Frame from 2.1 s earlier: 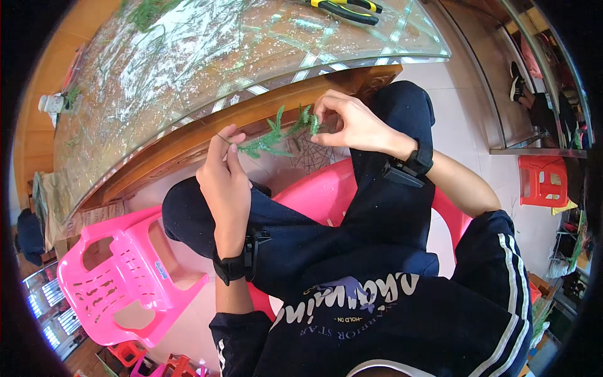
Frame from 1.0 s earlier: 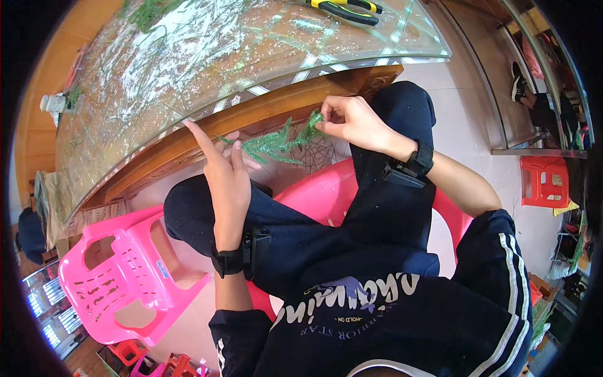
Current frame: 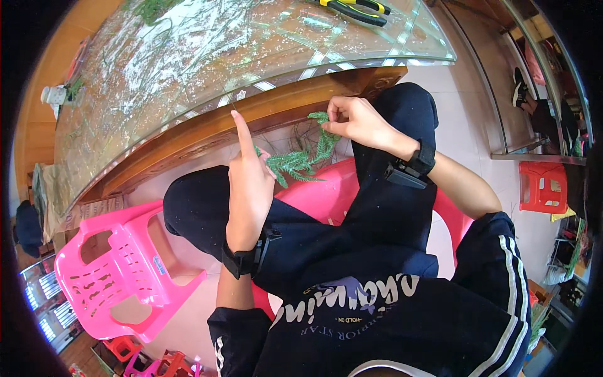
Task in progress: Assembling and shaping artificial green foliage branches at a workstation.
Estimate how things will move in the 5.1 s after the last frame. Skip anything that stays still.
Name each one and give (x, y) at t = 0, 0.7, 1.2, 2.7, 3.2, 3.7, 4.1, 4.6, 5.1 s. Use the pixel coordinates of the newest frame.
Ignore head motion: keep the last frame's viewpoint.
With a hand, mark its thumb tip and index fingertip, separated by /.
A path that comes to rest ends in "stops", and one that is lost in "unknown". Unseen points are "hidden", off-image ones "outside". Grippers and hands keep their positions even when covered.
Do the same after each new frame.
green artificial pine branch with wire stem: (300, 163) (308, 170) (309, 171) (311, 169) (308, 172) (310, 164) (284, 144) stops
left hand: (262, 165)/(231, 115) (268, 177)/(243, 124) (266, 175)/(251, 129) (272, 174)/(280, 164) (261, 166)/(270, 157) (265, 163)/(272, 155) (234, 151)/(236, 145) (231, 142)/(235, 143) (204, 139)/(197, 128)
right hand: (326, 126)/(336, 123) (324, 129)/(336, 125) (324, 130)/(336, 126) (325, 132)/(335, 124) (322, 133)/(333, 127) (325, 128)/(332, 122) (334, 109)/(336, 102) (333, 108)/(329, 94) (334, 99)/(331, 95)

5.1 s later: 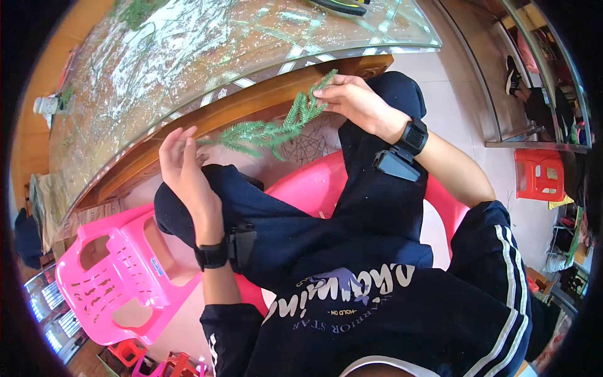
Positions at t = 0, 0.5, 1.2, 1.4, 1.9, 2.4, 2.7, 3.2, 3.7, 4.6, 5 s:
green artificial pine branch with wire stem: (269, 135) (252, 136) (258, 139) (257, 137) (262, 140) (277, 123) (280, 122) (287, 145) (275, 170) (293, 153) (295, 157)
left hand: (190, 137)/(184, 127) (171, 139)/(150, 140) (176, 137)/(165, 137) (177, 136)/(166, 135) (179, 133)/(170, 128) (179, 133)/(193, 109) (166, 146)/(177, 114) (160, 171)/(182, 159) (179, 182)/(209, 184) (283, 146)/(288, 160) (292, 155)/(294, 158)
right hand: (319, 91)/(315, 87) (314, 101)/(307, 94) (317, 109)/(297, 93) (317, 110)/(299, 94) (318, 111)/(304, 98) (338, 85)/(317, 75) (343, 79)/(316, 69) (351, 103)/(329, 99) (327, 105)/(309, 105) (307, 135)/(298, 133) (307, 145)/(300, 141)

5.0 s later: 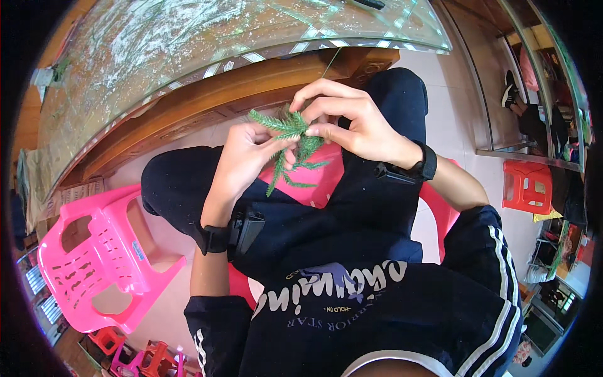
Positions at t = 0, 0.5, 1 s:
green artificial pine branch with wire stem: (297, 139) (294, 141) (297, 127)

